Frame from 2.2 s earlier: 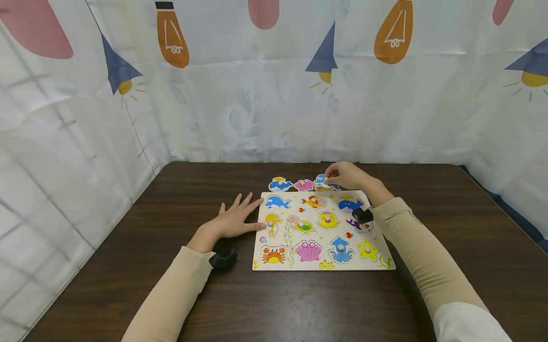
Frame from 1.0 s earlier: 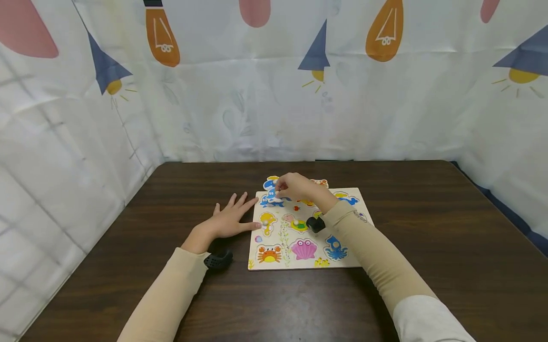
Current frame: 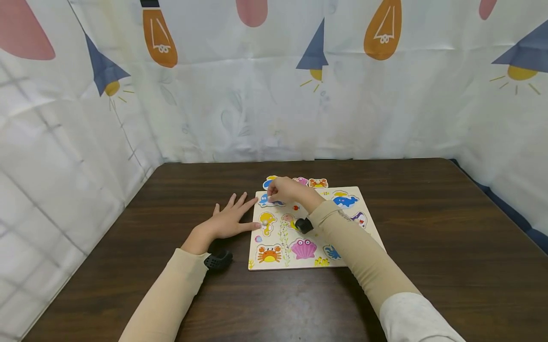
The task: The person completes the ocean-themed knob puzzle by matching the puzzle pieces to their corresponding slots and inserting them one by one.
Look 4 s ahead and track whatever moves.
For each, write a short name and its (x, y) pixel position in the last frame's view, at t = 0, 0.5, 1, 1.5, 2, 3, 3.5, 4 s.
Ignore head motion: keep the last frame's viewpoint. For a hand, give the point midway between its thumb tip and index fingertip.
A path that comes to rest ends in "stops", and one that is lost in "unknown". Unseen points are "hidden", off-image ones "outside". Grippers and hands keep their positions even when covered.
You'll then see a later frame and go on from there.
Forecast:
right hand: (260, 201) (260, 202) (260, 201) (267, 185) (290, 175) (310, 183) stops

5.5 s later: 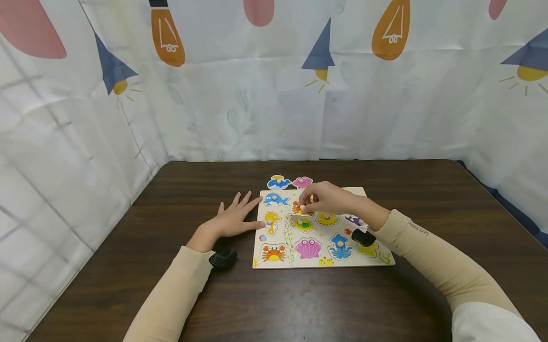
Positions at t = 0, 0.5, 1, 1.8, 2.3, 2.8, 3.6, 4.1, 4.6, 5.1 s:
orange crab puzzle piece: (302, 208) (288, 228) (275, 248) (273, 252) stops
right hand: (294, 213) (280, 232) (268, 249) (263, 256) (262, 255) (263, 255) (263, 258) (265, 255) (273, 224) (292, 179)

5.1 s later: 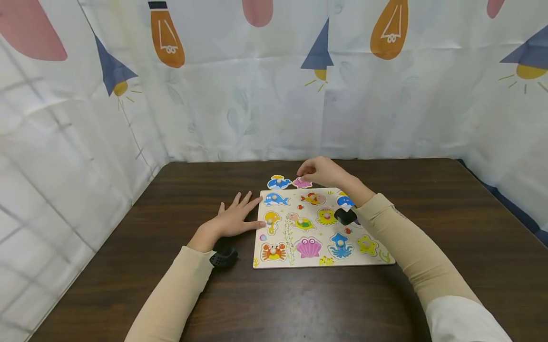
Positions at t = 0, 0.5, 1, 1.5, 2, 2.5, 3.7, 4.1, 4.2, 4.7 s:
pink shell puzzle piece: (302, 182) (302, 182) (302, 182) (302, 182) (304, 182) (304, 181) (307, 195) (304, 210) (303, 214) (306, 234)
right hand: (292, 179) (294, 176) (293, 181) (293, 183) (295, 182) (296, 180) (299, 197) (296, 211) (296, 215) (299, 237)

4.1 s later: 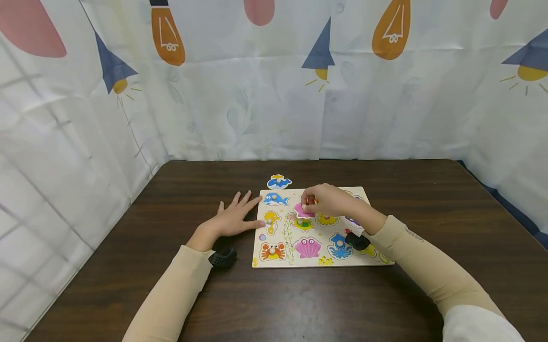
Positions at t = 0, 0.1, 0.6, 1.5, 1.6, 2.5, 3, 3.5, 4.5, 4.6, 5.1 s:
pink shell puzzle piece: (304, 210) (304, 214) (306, 234) (306, 246) stops
right hand: (296, 211) (296, 215) (299, 237) (298, 249) (298, 248) (298, 250) (297, 251) (297, 250) (295, 174) (292, 171) (278, 173)

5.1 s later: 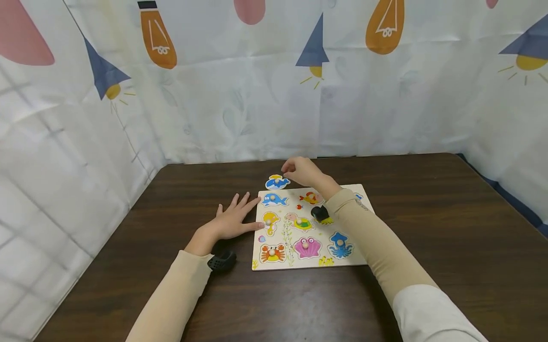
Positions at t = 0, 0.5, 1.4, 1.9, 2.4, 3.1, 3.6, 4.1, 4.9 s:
blue whale puzzle piece with yellow spout: (277, 182) (276, 182) (276, 183) (275, 179) (285, 178) (303, 179) (318, 180) (334, 193) (348, 198)
right hand: (275, 173) (269, 179) (267, 183) (267, 178) (279, 177) (297, 179) (314, 181) (330, 194) (344, 198)

